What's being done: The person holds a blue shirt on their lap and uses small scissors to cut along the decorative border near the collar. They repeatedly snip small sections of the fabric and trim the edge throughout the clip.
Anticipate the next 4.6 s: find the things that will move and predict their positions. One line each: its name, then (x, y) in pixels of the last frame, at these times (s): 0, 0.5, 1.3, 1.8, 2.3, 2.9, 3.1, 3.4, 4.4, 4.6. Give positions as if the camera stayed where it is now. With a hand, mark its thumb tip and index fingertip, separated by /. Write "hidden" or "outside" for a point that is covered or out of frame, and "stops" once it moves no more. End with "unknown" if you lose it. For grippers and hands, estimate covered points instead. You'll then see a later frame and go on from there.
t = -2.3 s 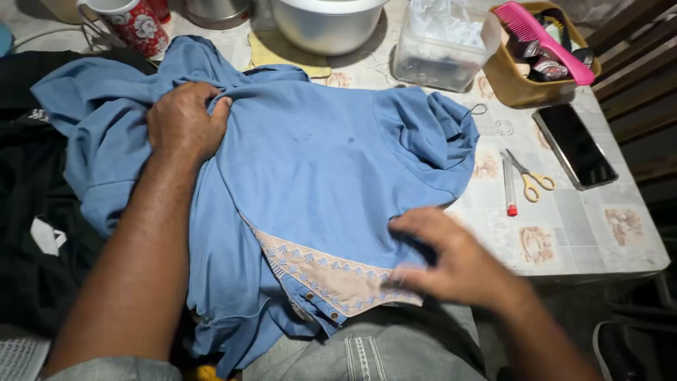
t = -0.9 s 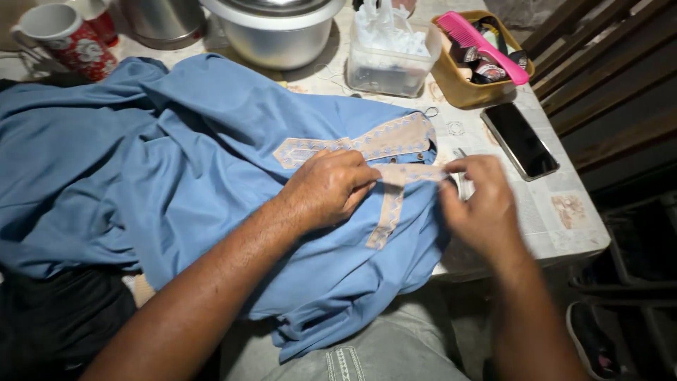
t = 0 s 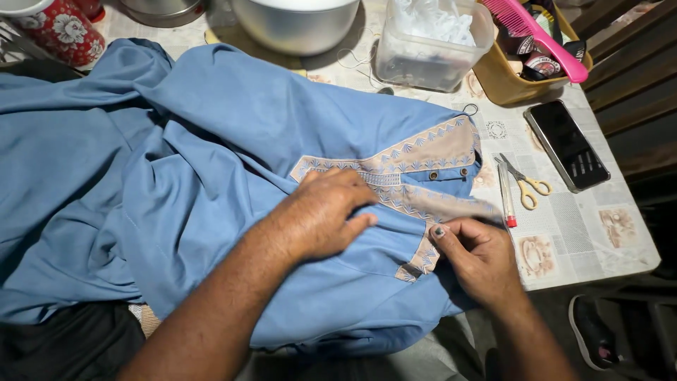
blue shirt with beige embroidered trim: (233, 190) (224, 197) (214, 208) (217, 212) (228, 211) (233, 202) (228, 196) (232, 192) (260, 225) (236, 206)
left hand: (371, 221)/(373, 203) (352, 227)/(358, 191) (354, 301)/(340, 243) (337, 228)/(333, 208) (398, 241)/(405, 219) (410, 201)/(419, 166) (401, 212)/(423, 172) (412, 199)/(432, 176) (194, 109)/(182, 71) (266, 337)/(244, 306)
right hand: (436, 233)/(430, 237) (418, 219)/(436, 218) (389, 245)/(378, 216) (447, 207)/(459, 184) (458, 199)/(455, 195) (443, 215)/(432, 197) (448, 205)/(432, 185) (411, 231)/(417, 211) (378, 229)/(358, 206) (375, 237)/(356, 211)

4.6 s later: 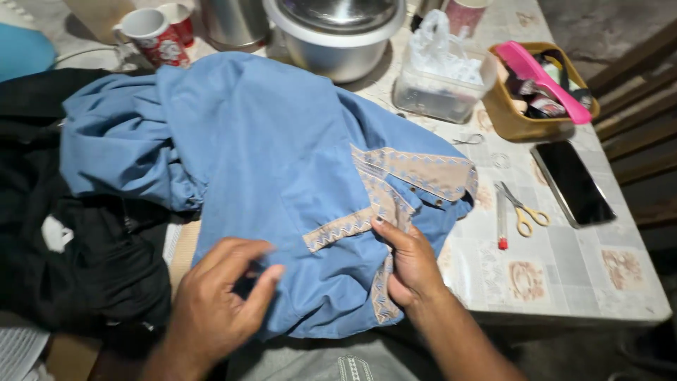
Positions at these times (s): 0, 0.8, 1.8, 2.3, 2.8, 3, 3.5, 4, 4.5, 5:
blue shirt with beige embroidered trim: (270, 180) (251, 183) (259, 180) (263, 193) (246, 187) (260, 184) (256, 182) (263, 183) (267, 193) (258, 197)
left hand: (272, 276)/(260, 250) (353, 345)/(360, 342) (273, 261)/(300, 235) (223, 226)/(251, 197) (197, 188)/(217, 161) (232, 186)/(246, 163) (244, 206)/(254, 185) (267, 216)/(271, 195) (323, 284)/(313, 261) (313, 249)/(309, 206)
right hand: (376, 224)/(366, 204) (322, 218)/(299, 211) (386, 207)/(383, 207) (410, 257)/(405, 249) (334, 151)/(331, 158) (331, 167)/(321, 160) (338, 237)/(334, 244) (319, 252)/(316, 239) (316, 291)/(325, 277) (325, 185)/(330, 192)

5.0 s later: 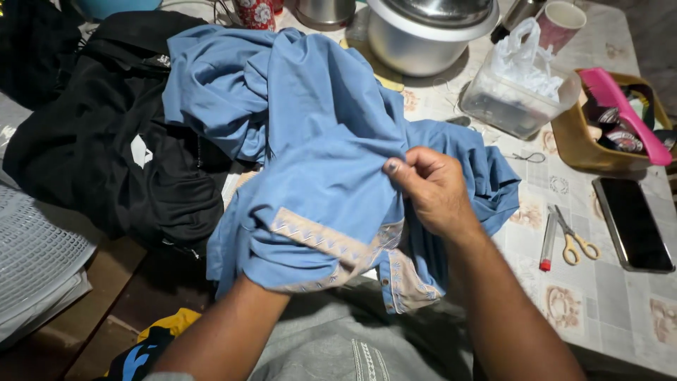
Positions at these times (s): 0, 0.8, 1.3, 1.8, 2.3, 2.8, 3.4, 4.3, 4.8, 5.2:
blue shirt with beige embroidered trim: (323, 159) (330, 162) (337, 164) (338, 158) (332, 152) (376, 118) (347, 152) (335, 160) (336, 162) (342, 164)
left hand: (364, 219)/(367, 180) (390, 355)/(390, 348) (386, 237)/(371, 219) (393, 265)/(385, 240) (396, 219)/(408, 179) (470, 147)/(532, 125) (410, 260)/(443, 239) (418, 242)/(405, 188) (413, 239)/(416, 228) (410, 264)/(422, 245)
right hand: (387, 163)/(389, 172) (421, 142)/(419, 150) (428, 145)/(426, 153) (438, 170)/(431, 172) (437, 173)/(430, 161) (608, 104)/(595, 124) (484, 173)/(471, 166) (468, 180)/(453, 177) (470, 179)/(455, 172) (450, 214)/(451, 209)

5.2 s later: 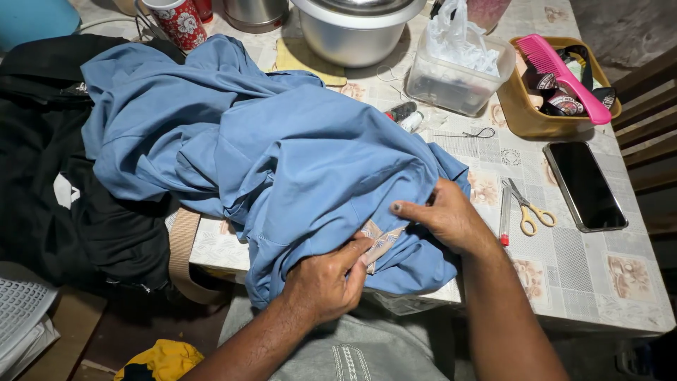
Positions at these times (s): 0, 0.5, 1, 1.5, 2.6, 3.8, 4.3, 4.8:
blue shirt with beige embroidered trim: (280, 169) (276, 172) (270, 167) (277, 173) (286, 152) (294, 154) (276, 161) (273, 161)
small yellow-handled scissors: (527, 206) (527, 206) (527, 206) (527, 206) (527, 206) (541, 207) (549, 222) (430, 237)
left hand: (361, 259)/(370, 238) (375, 265)/(374, 237) (374, 282)/(374, 244) (303, 232)/(277, 192) (414, 210)/(405, 168) (390, 187)/(395, 175) (388, 188)/(386, 186) (401, 192)/(396, 192)
right hand: (396, 201)/(397, 195) (419, 177)/(416, 173) (413, 178)/(408, 173) (410, 181)/(404, 169) (424, 174)/(414, 183) (545, 228)/(559, 216) (555, 242)/(570, 241) (425, 263)/(445, 265)

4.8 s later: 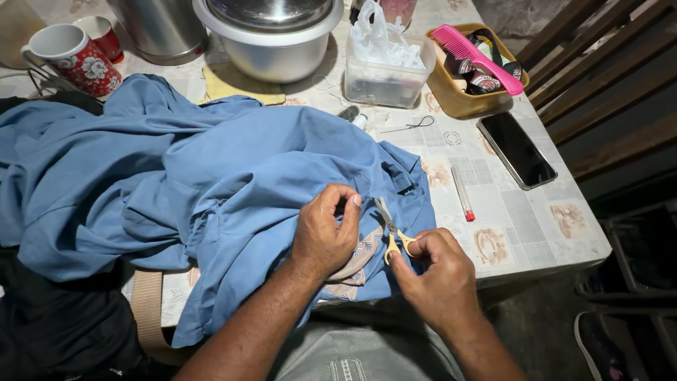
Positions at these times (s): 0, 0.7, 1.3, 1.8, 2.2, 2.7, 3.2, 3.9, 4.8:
blue shirt with beige embroidered trim: (222, 196) (227, 191) (228, 193) (229, 191) (228, 189) (227, 189) (236, 194) stops
small yellow-handled scissors: (394, 232) (397, 221) (401, 224) (396, 246) (391, 239) (436, 220) (446, 200) stops
left hand: (357, 197)/(352, 197) (383, 205)/(380, 202) (373, 196)/(372, 192) (371, 197)/(372, 192) (376, 202)/(375, 198) (394, 230)/(394, 224) (380, 216)/(381, 212) (375, 221)/(375, 221) (378, 219)/(376, 209)
right hand: (395, 257)/(413, 254) (394, 240)/(414, 241) (401, 244)/(421, 240) (407, 267)/(394, 267) (402, 256)/(386, 257) (435, 232)/(421, 225) (445, 211)/(445, 204) (403, 215)/(403, 212) (450, 208)/(449, 198)

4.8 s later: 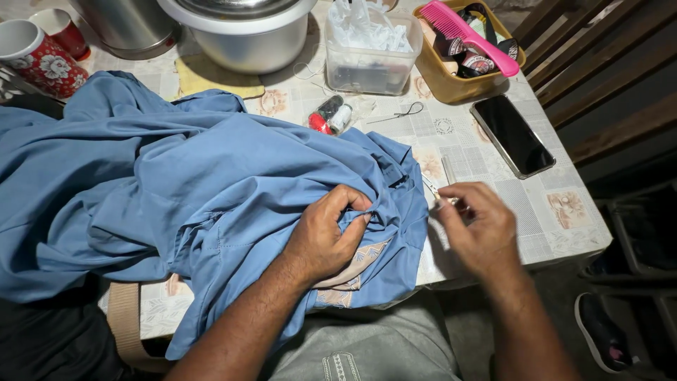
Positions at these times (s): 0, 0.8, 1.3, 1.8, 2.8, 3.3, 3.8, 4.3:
blue shirt with beige embroidered trim: (206, 201) (206, 196) (207, 195) (208, 193) (206, 197) (214, 200) (215, 200) (221, 201)
small yellow-handled scissors: (437, 195) (437, 195) (437, 195) (437, 195) (410, 248) (416, 248) (423, 234) (423, 243)
left hand: (364, 217)/(361, 207) (364, 223)/(360, 212) (368, 222)/(366, 211) (363, 224)/(359, 214) (373, 225)/(369, 215) (384, 228)/(383, 217) stops
right hand: (442, 201)/(440, 191) (383, 226)/(387, 211) (383, 220)/(384, 213) (462, 202)/(467, 193) (420, 275)/(441, 268) (421, 272)/(443, 268) (424, 260)/(446, 258) (424, 270)/(438, 260)

